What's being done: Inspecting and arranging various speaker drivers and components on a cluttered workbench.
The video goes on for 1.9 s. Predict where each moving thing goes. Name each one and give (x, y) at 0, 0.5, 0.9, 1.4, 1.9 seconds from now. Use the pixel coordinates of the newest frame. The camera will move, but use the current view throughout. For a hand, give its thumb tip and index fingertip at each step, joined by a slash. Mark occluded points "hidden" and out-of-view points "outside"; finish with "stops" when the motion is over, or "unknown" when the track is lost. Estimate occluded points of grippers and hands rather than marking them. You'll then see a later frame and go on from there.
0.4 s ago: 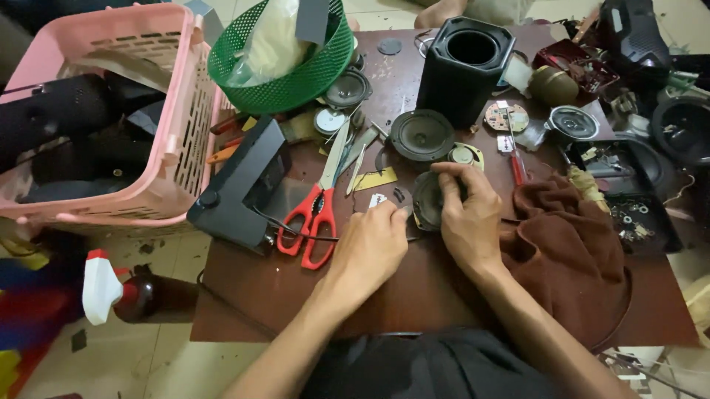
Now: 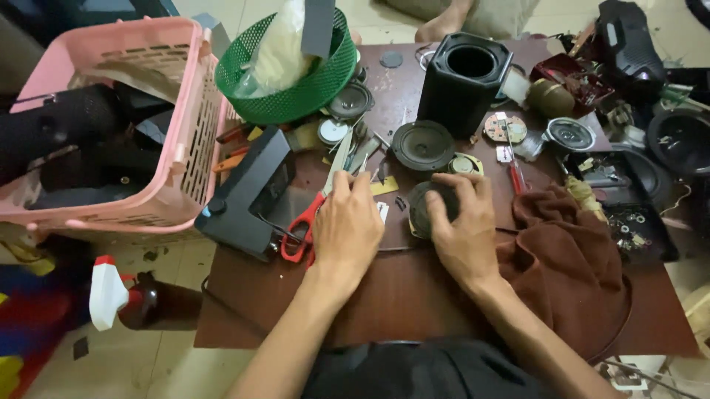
small round black speaker driver: (432, 207) (432, 202) (416, 213) (418, 206) (424, 223)
left hand: (365, 199)/(365, 178) (400, 221)/(403, 197) (428, 235)/(404, 197) (417, 219)/(405, 197) (411, 205)/(410, 204)
right hand: (433, 194)/(437, 176) (409, 216)/(423, 211) (412, 196)/(425, 203) (430, 200)/(431, 187) (421, 204)/(415, 196)

